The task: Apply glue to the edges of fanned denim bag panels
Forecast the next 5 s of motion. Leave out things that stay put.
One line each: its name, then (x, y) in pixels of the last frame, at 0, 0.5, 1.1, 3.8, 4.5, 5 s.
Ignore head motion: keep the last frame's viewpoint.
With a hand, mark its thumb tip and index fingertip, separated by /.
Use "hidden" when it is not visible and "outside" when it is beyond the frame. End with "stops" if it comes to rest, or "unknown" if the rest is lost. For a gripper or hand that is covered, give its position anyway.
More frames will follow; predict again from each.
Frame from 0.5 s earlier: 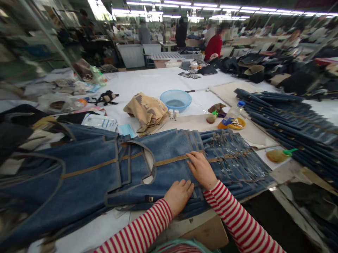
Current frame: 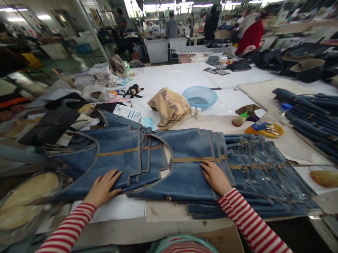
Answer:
blue denim bag panel with tan stripe: (115, 155) (119, 151) (194, 162) (187, 160) hidden hidden
blue denim bag panel with tan stripe: hidden hidden (120, 146) hidden (189, 156) (186, 158)
left hand: (117, 187)/(121, 172) (113, 150)/(113, 147) (192, 190)/(201, 187) unknown
right hand: (204, 170)/(200, 165) (204, 171)/(200, 165) (215, 154)/(209, 156) (211, 164)/(208, 153) (207, 163)/(207, 166) (203, 168)/(205, 170)

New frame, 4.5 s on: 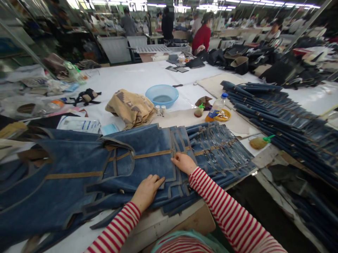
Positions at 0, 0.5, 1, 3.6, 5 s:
blue denim bag panel with tan stripe: (71, 178) (71, 178) (71, 178) (109, 144) (145, 161)
left hand: (157, 185)/(165, 178) (157, 196)/(161, 183) (149, 192)/(154, 187) (104, 186)/(116, 168) (130, 193)/(133, 183)
right hand: (172, 158)/(174, 160) (171, 164)/(173, 165) (171, 164)/(173, 165) (158, 179)/(157, 168) (166, 167)/(166, 169)

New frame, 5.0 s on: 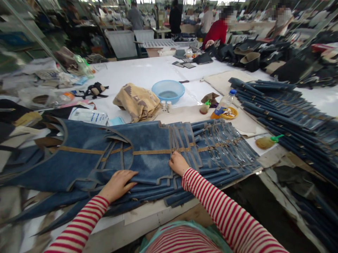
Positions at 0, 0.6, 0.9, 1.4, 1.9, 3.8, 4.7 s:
blue denim bag panel with tan stripe: (151, 154) (150, 156) (150, 155) (151, 156) (149, 158) (143, 159) hidden
blue denim bag panel with tan stripe: (80, 153) (80, 153) (80, 153) (80, 153) (80, 153) (106, 116) (140, 156)
left hand: (136, 182)/(139, 173) (130, 198)/(136, 181) (129, 197)/(139, 182) (133, 191)/(140, 181) (133, 193)/(143, 185) (112, 147)/(116, 136) (156, 180)/(158, 181)
right hand: (171, 160)/(171, 162) (170, 161)/(171, 162) (171, 161)/(171, 163) (171, 161)/(172, 163) (171, 161)/(172, 163) (157, 165)/(157, 153) (164, 155)/(162, 144)

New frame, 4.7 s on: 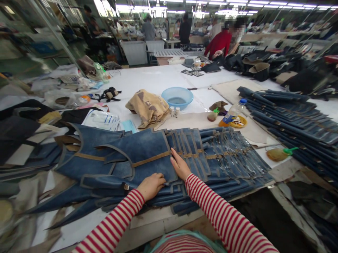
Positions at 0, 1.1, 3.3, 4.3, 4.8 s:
blue denim bag panel with tan stripe: (90, 155) (92, 155) (117, 85) (149, 153) (147, 161)
left hand: (165, 184)/(166, 185) (95, 171)/(87, 161) (117, 117)/(119, 117) (140, 176)/(151, 172) (139, 187)/(152, 185)
right hand: (173, 159)/(171, 149) (169, 168)/(168, 158) stops

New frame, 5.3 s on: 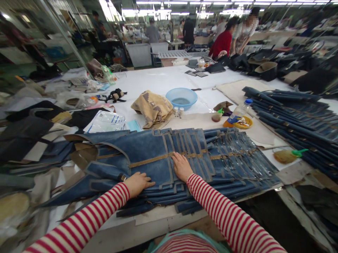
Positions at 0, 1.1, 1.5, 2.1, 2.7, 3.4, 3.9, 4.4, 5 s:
blue denim bag panel with tan stripe: (110, 156) (110, 156) (110, 156) (110, 156) (110, 156) (107, 156) (93, 141) (74, 66) (143, 156)
left hand: (145, 188)/(156, 185) (146, 185)/(158, 182) (147, 186)/(159, 182) (151, 182)/(153, 177) (98, 208)/(104, 195) (95, 192)/(104, 184) (63, 135)/(66, 137) (44, 68)/(55, 49) (140, 179)/(148, 180)
right hand: (175, 164)/(171, 157) (172, 146)/(174, 140) (171, 146)/(173, 148) (157, 179)/(156, 168) stops

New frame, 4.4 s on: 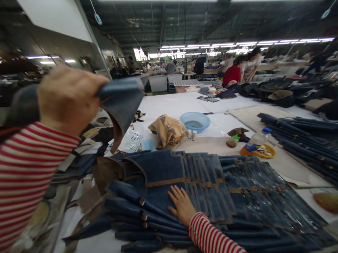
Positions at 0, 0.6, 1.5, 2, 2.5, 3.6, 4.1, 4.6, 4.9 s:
blue denim bag panel with tan stripe: (121, 102) (157, 178) (156, 181) (159, 180) (159, 180) (159, 180) (159, 180) (159, 180) hidden
blue denim bag panel with tan stripe: hidden hidden hidden hidden (84, 226) (101, 133) (120, 110) (142, 150) (153, 170)
left hand: (110, 109)/(118, 96) (152, 205)/(159, 207) (166, 221)/(165, 213) (98, 225)/(101, 216) (114, 225)/(122, 218) (97, 111)/(85, 108) (107, 80)/(91, 75) unknown
right hand: (168, 208)/(168, 192) (170, 207)/(165, 194) (169, 203)/(165, 192) (166, 212)/(163, 202) (167, 212)/(164, 203) (170, 211)/(165, 201) (164, 217)/(164, 201) (165, 216)/(164, 201) (165, 214)/(166, 207)

